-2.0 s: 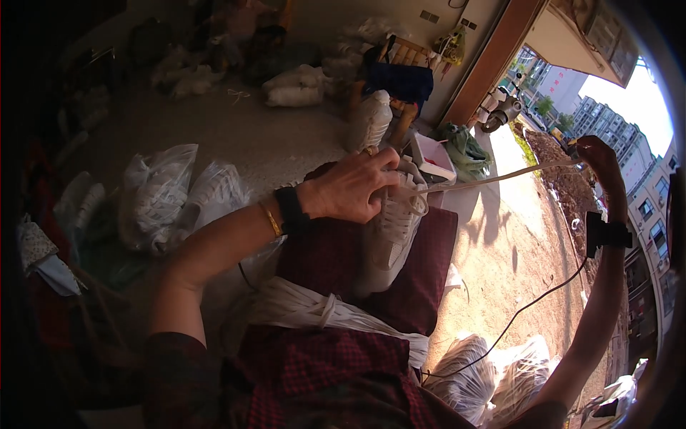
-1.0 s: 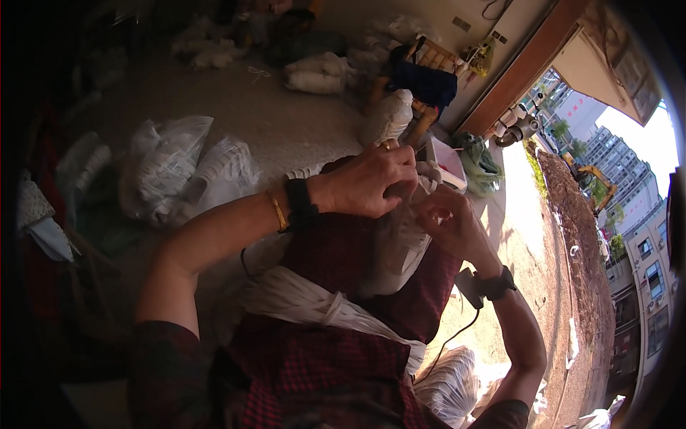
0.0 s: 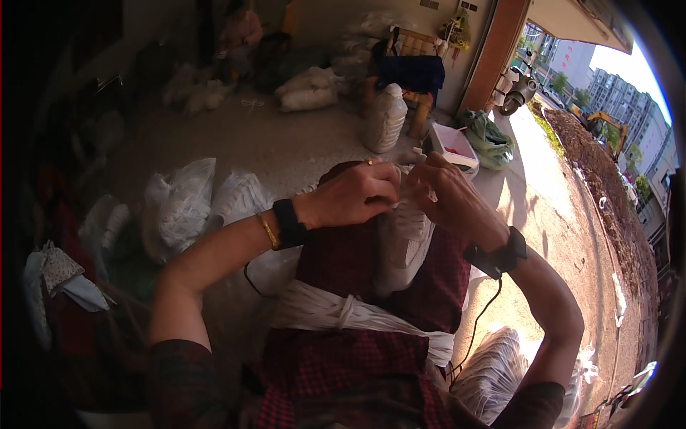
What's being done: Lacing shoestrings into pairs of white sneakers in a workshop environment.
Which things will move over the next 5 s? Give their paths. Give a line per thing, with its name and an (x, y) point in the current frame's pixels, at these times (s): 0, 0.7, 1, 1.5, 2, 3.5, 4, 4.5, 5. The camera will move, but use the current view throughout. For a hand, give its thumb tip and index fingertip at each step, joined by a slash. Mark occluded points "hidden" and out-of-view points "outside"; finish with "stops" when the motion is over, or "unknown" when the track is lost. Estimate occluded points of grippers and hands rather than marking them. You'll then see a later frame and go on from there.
white shoelace: (407, 210) (407, 201) (406, 200) (416, 202) (419, 200) (411, 196) (414, 193) (424, 196) (412, 201)
left hand: (390, 208)/(391, 204) (377, 184)/(374, 182) (374, 183)/(370, 178) (387, 196)/(385, 188) (382, 193)/(390, 176) (367, 181)/(370, 174) (218, 130)/(223, 125) (199, 127)/(205, 115) (384, 170)/(385, 168)
right hand: (424, 193)/(418, 184) (435, 190)/(424, 173) (434, 193)/(428, 176) (459, 187)/(459, 201) (475, 190)/(478, 202) (452, 202)/(455, 193) (571, 185)/(570, 179) (614, 191)/(615, 181) (440, 193)/(443, 189)

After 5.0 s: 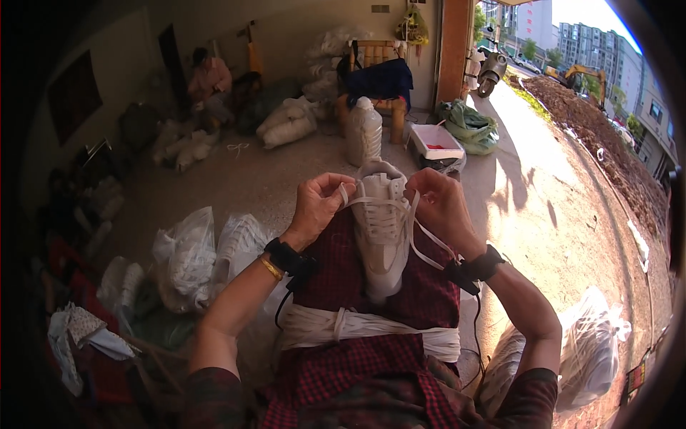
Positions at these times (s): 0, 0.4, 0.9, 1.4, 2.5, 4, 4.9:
white shoelace: (384, 208) (383, 211) (393, 212) (401, 217) (396, 206) (387, 198) (393, 204)
left hand: (350, 185)/(352, 183) (350, 198)/(350, 195) (354, 201)/(353, 196) (367, 196)/(374, 188) (368, 203)/(362, 202) (373, 13)/(386, 33) (286, 201)/(281, 185)
right hand: (407, 193)/(410, 189) (407, 195)/(410, 193) (405, 198)/(396, 188) (410, 194)/(400, 189) (384, 84)/(383, 102) (395, 162)/(393, 152) (487, 212)/(489, 199)

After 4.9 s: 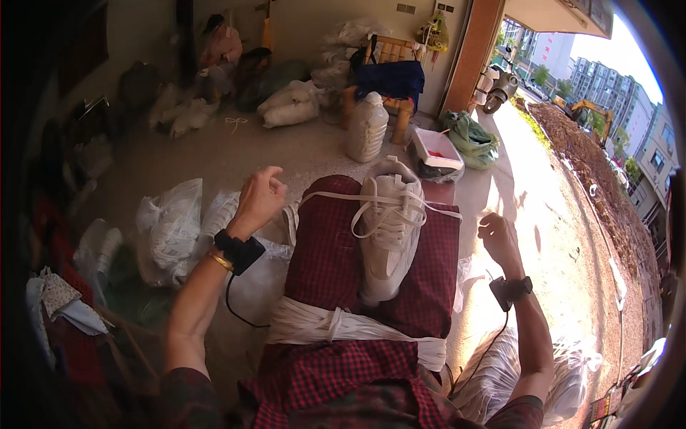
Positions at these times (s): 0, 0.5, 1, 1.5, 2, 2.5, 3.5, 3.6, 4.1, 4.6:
white shoelace: (389, 206) (383, 204) (385, 202) (381, 209) (383, 210) (388, 214) (395, 217) (394, 221) (391, 224) (384, 209)
left hand: (283, 188)/(279, 170) (312, 188)/(322, 177) (229, 170)/(233, 162) (354, 165)/(357, 160) (351, 197)/(352, 195) (356, 202)/(360, 198) (368, 194)/(366, 190) (371, 193)/(370, 188) (365, 191)/(360, 192) (342, 187)/(350, 189)
right hand: (480, 228)/(484, 216) (465, 204)/(459, 195) (541, 195)/(537, 182) (417, 191)/(413, 186) (414, 199)/(414, 188) (417, 200)/(415, 183) (407, 177)/(391, 175) (390, 186)/(381, 181) (383, 195)/(380, 183) (461, 188)/(452, 171)

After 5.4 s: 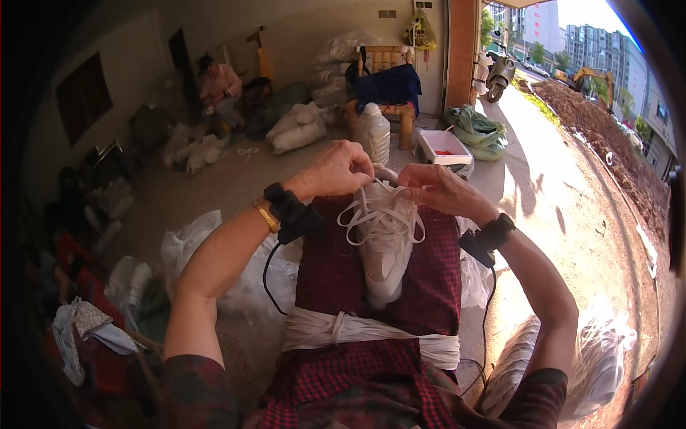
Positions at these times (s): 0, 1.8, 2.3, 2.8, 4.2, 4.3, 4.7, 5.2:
white sneaker: (386, 236) (391, 226) (479, 184) (519, 186) (388, 246) (392, 244) hidden hidden
white shoelace: (384, 214) (415, 207) (517, 175) (553, 197) (390, 241) (397, 237) hidden hidden
white sneaker: hidden (382, 299) (385, 249) (373, 256) (378, 240) (381, 244) (387, 254) (389, 255)
left hand: (368, 179)/(368, 175) (352, 197)/(358, 193) (380, 212)/(386, 210) (365, 213)/(378, 211) (371, 243)/(385, 213) (376, 238)/(389, 214) (378, 223)/(390, 214) (398, 216)/(390, 203)
right hand: (403, 195)/(406, 192) (418, 188)/(410, 172) (512, 179)/(493, 171) (532, 200)/(526, 185) (399, 235)/(392, 229) (411, 231)/(403, 227) (430, 198)/(428, 198) (404, 208)/(407, 204)

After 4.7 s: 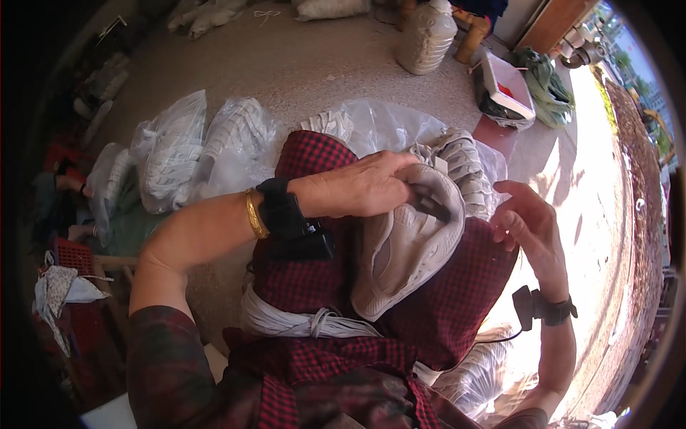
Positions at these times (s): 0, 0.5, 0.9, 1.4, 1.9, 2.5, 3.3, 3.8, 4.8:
white sneaker: (407, 238) (406, 268) (401, 268) (410, 263) (411, 262) (393, 297) stops
left hand: (413, 196)/(434, 184) (450, 219)/(445, 184) (430, 210)/(425, 187) (441, 187)/(434, 168) (408, 206)/(395, 199) unknown
right hand: (504, 210)/(495, 191) (464, 212)/(464, 183) (437, 243)/(461, 182) (462, 228)/(465, 171) (453, 232)/(473, 193) (450, 325)/(448, 319) (448, 352)/(448, 342) (382, 343)/(378, 331) (542, 309)/(542, 299)

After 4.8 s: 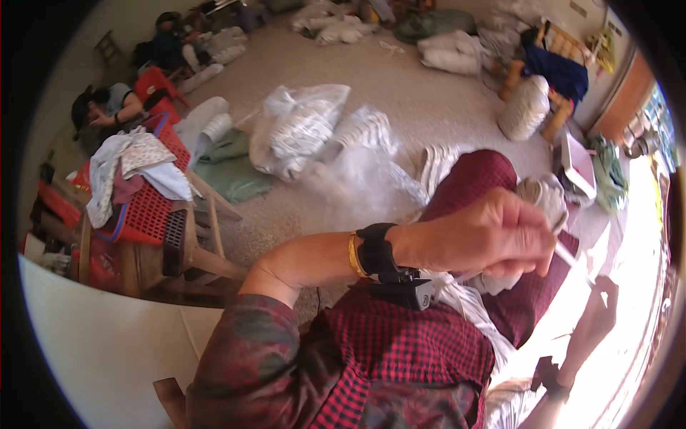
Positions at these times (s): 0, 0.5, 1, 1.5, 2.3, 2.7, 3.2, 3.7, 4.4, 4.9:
white sneaker: (536, 209) (536, 209) (536, 209) (536, 209) (536, 209) (536, 209) (536, 209) (536, 209) (526, 232) (525, 233)
white shoelace: (568, 258) (583, 283) (606, 337) hidden (591, 255) (563, 279) (507, 289) (522, 251) (528, 232) (532, 228)
left hand: (550, 246)/(540, 273) outside (92, 375)/outside unknown

